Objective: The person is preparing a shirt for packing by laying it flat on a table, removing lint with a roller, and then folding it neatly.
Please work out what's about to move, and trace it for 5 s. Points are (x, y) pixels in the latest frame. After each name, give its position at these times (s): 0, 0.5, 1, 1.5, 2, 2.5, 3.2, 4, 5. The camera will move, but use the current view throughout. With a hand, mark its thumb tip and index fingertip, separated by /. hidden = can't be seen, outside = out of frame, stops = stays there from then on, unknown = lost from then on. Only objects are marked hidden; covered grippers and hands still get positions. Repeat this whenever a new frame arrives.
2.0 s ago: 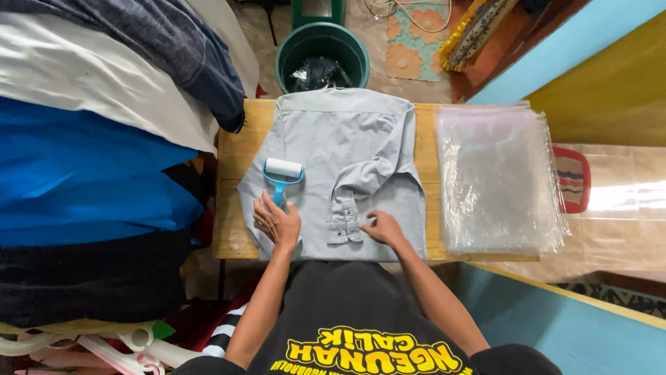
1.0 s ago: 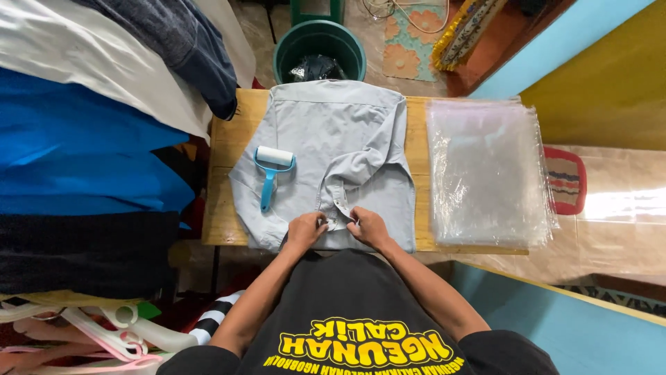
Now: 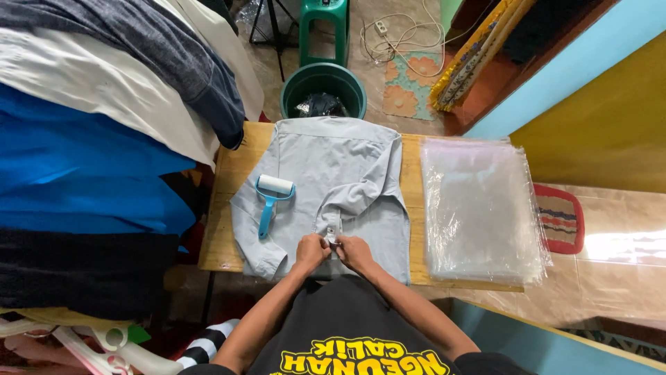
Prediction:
left hand: (330, 249)/(327, 249) (330, 240)/(330, 238) (332, 244)/(333, 241) (332, 241)/(334, 237) (333, 242)/(335, 237) (326, 234)/(330, 229) (324, 233)/(328, 225) (326, 232)/(327, 225) (298, 249)/(295, 240)
right hand: (337, 248)/(339, 247) (332, 243)/(334, 243) (333, 240)/(333, 241) (335, 242)/(335, 241) (335, 241)/(333, 241) (329, 236)/(330, 234) (329, 235)/(329, 236) (328, 238)/(329, 231) (329, 257)/(334, 266)

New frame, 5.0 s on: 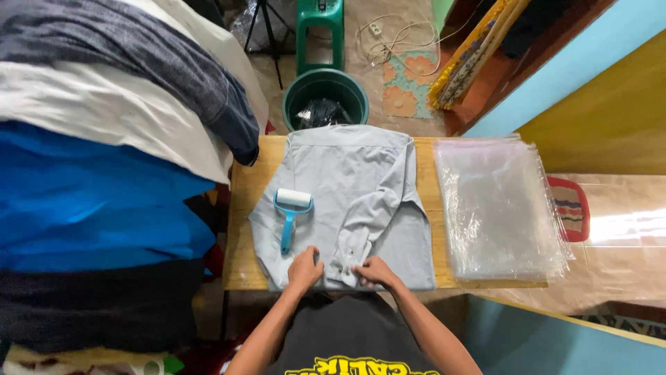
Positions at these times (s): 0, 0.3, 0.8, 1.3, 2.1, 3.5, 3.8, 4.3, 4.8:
light gray long-sleeved shirt: (344, 206) (344, 205) (345, 208) (347, 207) (348, 207) (350, 203) (350, 203) (348, 206) (333, 216)
blue lint roller: (290, 214) (290, 214) (290, 214) (290, 214) (290, 214) (440, 207) (516, 200) (514, 218) (514, 218)
left hand: (322, 263)/(317, 253) (335, 253)/(328, 245) (338, 242)/(338, 245) (328, 251)/(323, 248) (323, 254)/(315, 250) (435, 246)/(433, 227) (385, 223)/(372, 210) (316, 236)/(294, 219) (307, 266)/(289, 246)
right hand: (354, 268)/(359, 276) (347, 263)/(359, 275) (334, 256)/(332, 251) (399, 255)/(398, 251) (399, 261)/(397, 257) (432, 221)/(434, 223) (500, 214)/(506, 224) (449, 209)/(466, 198) (397, 246)/(406, 244)

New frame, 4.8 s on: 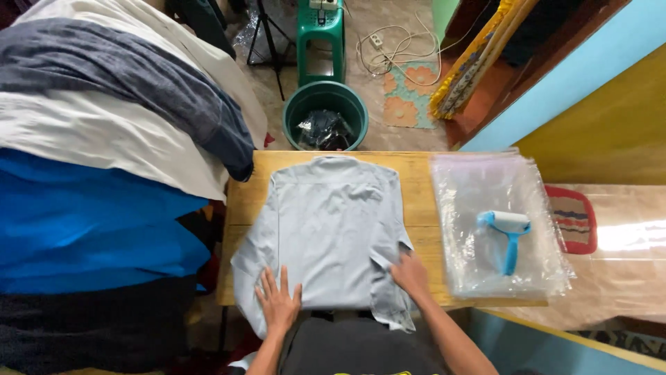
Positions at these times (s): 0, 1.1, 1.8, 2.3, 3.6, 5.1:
left hand: (300, 285)/(283, 265) (335, 238)/(334, 233) (339, 243)/(350, 228) (340, 236)/(350, 218) (291, 272)/(282, 259) (219, 246)/(224, 244)
right hand: (391, 264)/(401, 263) (355, 234)/(354, 222) (354, 208)/(336, 189) (363, 181)/(364, 181) (375, 184)/(373, 176) (381, 181)/(383, 181)

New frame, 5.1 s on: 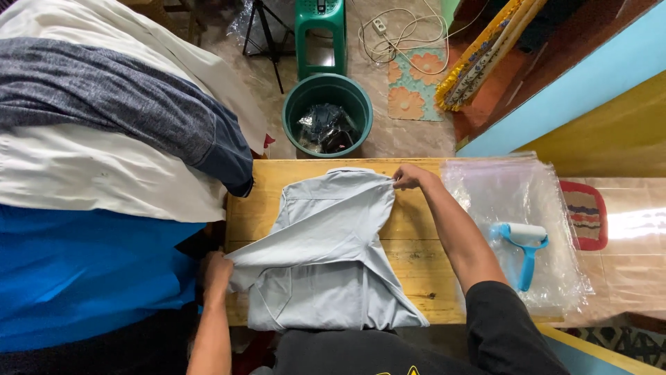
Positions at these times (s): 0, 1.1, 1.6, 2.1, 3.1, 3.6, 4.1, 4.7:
light gray long-sleeved shirt: (329, 250) (327, 246) (338, 242) (338, 238) (333, 247) (336, 250) (335, 252) (342, 269)
left hand: (224, 264)/(229, 261) (220, 257)/(216, 266) (293, 251)/(289, 235) (334, 245)/(326, 223) (365, 297)/(365, 289) (373, 322)/(370, 309) (376, 336)/(368, 315) (380, 341)/(371, 326)
right hand: (393, 188)/(393, 187) (381, 177)/(383, 175) (387, 164)/(396, 146) (360, 257)/(370, 234) (386, 328)/(391, 310) (393, 331)/(403, 319) (383, 336)/(382, 326) outside/(400, 368)

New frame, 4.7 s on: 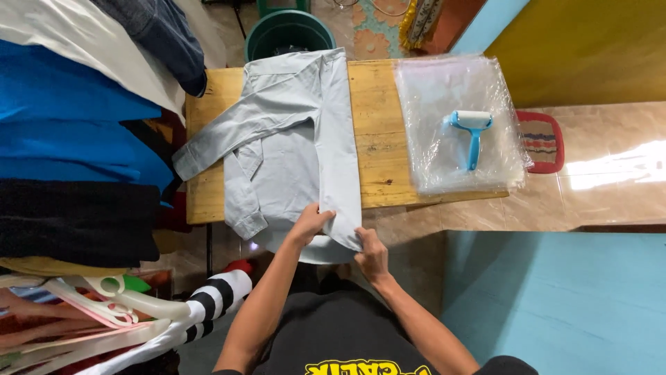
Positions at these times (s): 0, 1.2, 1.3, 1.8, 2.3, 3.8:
light gray long-sleeved shirt: (296, 146) (294, 139) (297, 142) (298, 140) (303, 141) (308, 139)
left hand: (337, 211)/(331, 206) (281, 207)/(276, 203) (282, 216)/(277, 213) (256, 144)/(257, 146) (318, 89)/(313, 86) (321, 80)/(316, 88)
right hand: (364, 242)/(355, 231) (358, 200)/(365, 203) (360, 209)/(367, 209) (364, 171)/(368, 169) (363, 89)/(354, 80) (343, 72)/(347, 71)

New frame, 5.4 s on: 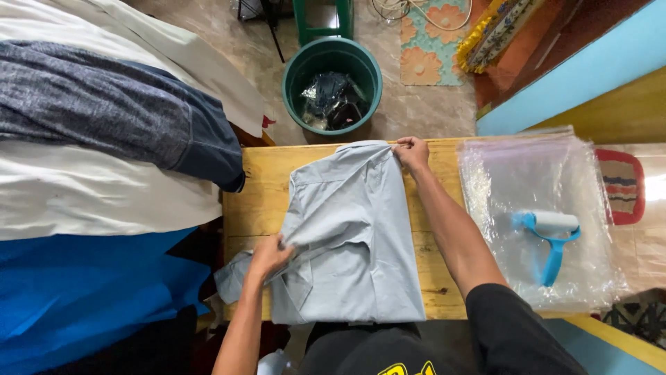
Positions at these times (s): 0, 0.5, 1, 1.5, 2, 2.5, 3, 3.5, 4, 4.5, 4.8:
light gray long-sleeved shirt: (347, 235) (344, 231) (349, 227) (348, 228) (348, 231) (351, 243) (357, 242) (359, 243) (354, 243) (348, 242) (348, 228)
left hand: (295, 248)/(286, 245) (260, 216)/(256, 213) (272, 218)/(266, 222) (317, 231)/(316, 220) (362, 243)/(364, 223) (375, 217)/(377, 204) (388, 169)/(383, 150) (405, 164)/(398, 160) (397, 169)/(394, 154) (391, 217)/(387, 193) (396, 193)/(385, 163)
right hand: (395, 150)/(397, 141) (397, 144)/(400, 136) (398, 137)/(398, 127) (403, 158)/(413, 149) (408, 269)/(411, 273) (411, 260)/(410, 262) (424, 289)/(421, 299) (417, 284)/(419, 302) (407, 297)/(413, 303) (414, 266)/(412, 274) (419, 273)/(419, 291)

